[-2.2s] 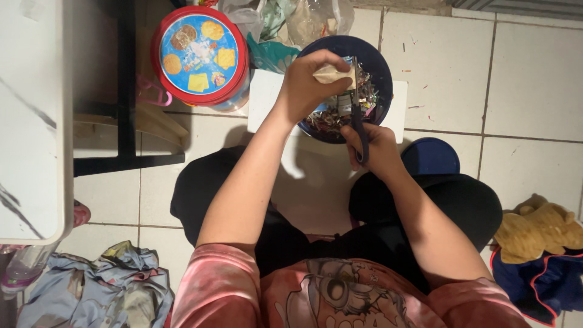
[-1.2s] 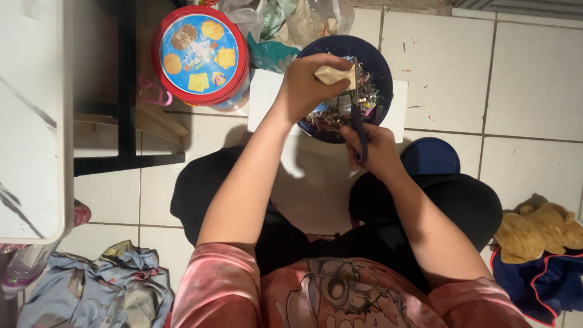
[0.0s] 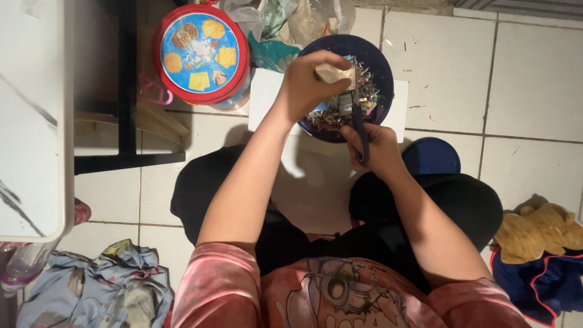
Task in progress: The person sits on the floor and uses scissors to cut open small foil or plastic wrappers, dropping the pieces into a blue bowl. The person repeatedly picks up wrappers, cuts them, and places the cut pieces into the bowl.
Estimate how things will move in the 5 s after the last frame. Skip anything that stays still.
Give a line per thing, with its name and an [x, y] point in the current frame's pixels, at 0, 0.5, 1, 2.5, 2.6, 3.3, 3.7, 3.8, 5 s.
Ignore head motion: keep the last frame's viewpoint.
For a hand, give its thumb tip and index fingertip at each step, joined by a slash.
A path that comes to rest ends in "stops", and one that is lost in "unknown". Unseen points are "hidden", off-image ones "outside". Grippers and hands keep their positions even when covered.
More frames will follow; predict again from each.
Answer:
cream-colored wrapper: [336, 74] [335, 73] [336, 74] [337, 72] [338, 71] [347, 84] [338, 72] stops
left hand: [348, 82]/[346, 67] [347, 81]/[343, 69] [349, 83]/[346, 70] [343, 79]/[344, 62] [342, 79]/[342, 62] [353, 91]/[357, 73] [345, 80]/[346, 63] stops

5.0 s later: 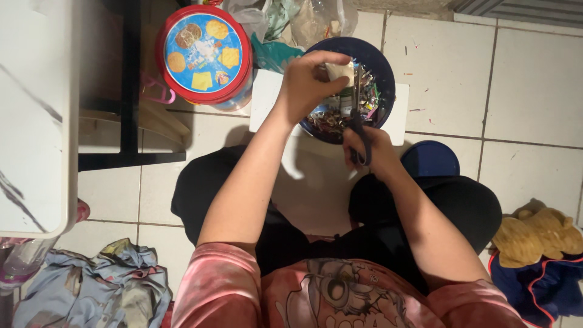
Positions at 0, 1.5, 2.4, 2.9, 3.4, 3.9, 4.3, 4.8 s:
cream-colored wrapper: [341, 73] [345, 77] [344, 73] [346, 74] [348, 80] [348, 74] [355, 78] [349, 73]

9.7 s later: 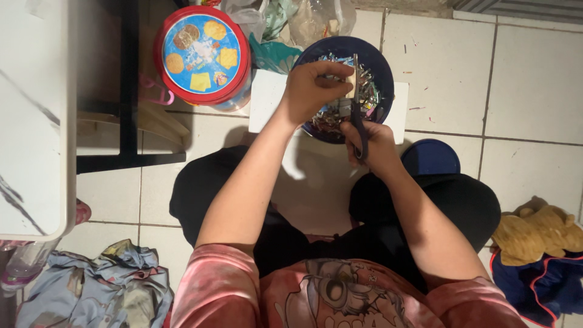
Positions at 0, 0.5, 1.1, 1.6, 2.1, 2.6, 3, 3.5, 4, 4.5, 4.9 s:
scissors with dark blue handles: [356, 108] [352, 112] [352, 112] [355, 109] [352, 113] [352, 113] [352, 113] [354, 111] [356, 113] [353, 112] [372, 100]
cream-colored wrapper: [351, 82] [348, 77] [348, 73] [350, 84] [346, 83] [347, 81] [348, 80] [350, 89] [350, 90] stops
left hand: [348, 88]/[349, 73] [345, 81]/[345, 65] [346, 78]/[345, 63] [348, 88]/[349, 72] [340, 74]/[323, 55] [340, 71]/[320, 56] [341, 71]/[321, 56] [343, 80]/[321, 60] [343, 80]/[321, 60] [342, 81]/[322, 60] [345, 84]/[327, 61]
right hand: [345, 125]/[349, 145] [344, 127]/[344, 146] [342, 127]/[346, 146] [344, 126]/[349, 146] [346, 129]/[345, 147] [342, 132]/[346, 146] [343, 131]/[347, 146] [345, 131]/[350, 146] [346, 133]/[352, 147] [345, 132]/[352, 148] [356, 116]/[350, 129]

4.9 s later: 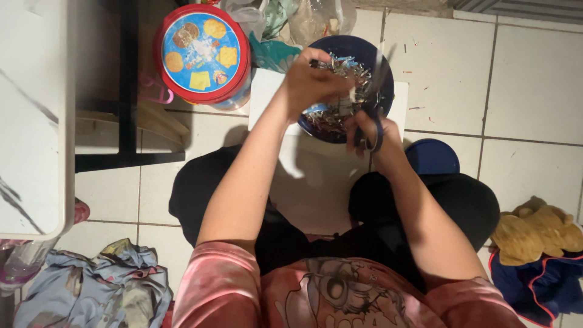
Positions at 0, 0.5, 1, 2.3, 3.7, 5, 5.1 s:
scissors with dark blue handles: [373, 98] [395, 82] [358, 106] [358, 102] [402, 90] [439, 71] [411, 79]
cream-colored wrapper: [353, 93] [367, 91] [347, 70] [355, 84] hidden hidden hidden
blue and white wrapper: [315, 108] [315, 108] [315, 108] hidden hidden [382, 83] [372, 78]
left hand: [346, 83]/[328, 60] [359, 97]/[362, 96] [341, 68]/[344, 65] [351, 86]/[352, 86] [319, 114]/[324, 110] [376, 90]/[373, 68] [369, 83]/[368, 62]
right hand: [357, 115]/[351, 128] [364, 104]/[364, 104] [352, 122]/[344, 136] [348, 119]/[354, 142] [385, 110]/[394, 123] [392, 91]/[392, 94] [387, 98]/[377, 106]

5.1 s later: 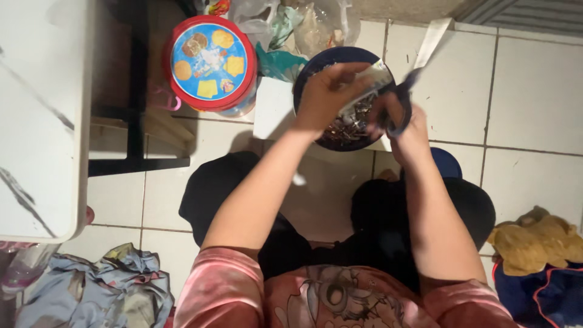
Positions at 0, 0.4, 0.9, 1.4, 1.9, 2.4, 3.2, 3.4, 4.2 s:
scissors with dark blue handles: [410, 80] [367, 122] [373, 117] [369, 116] [365, 120] [369, 115] [364, 119] stops
blue and white wrapper: [372, 79] [353, 90] [355, 89] [354, 97] [352, 88] [355, 98] [350, 90] stops
left hand: [369, 84]/[368, 63] [349, 87]/[351, 76] [356, 86]/[356, 74] [355, 95]/[356, 81] [351, 83]/[352, 72] [357, 94]/[360, 82] [352, 87]/[353, 75] stops
right hand: [386, 99]/[377, 107] [359, 144]/[354, 151] [361, 136]/[363, 154] [358, 132]/[361, 153] [357, 137]/[354, 152] [357, 132]/[358, 150] [355, 135]/[356, 152] [355, 133]/[359, 154] [354, 135]/[354, 151]

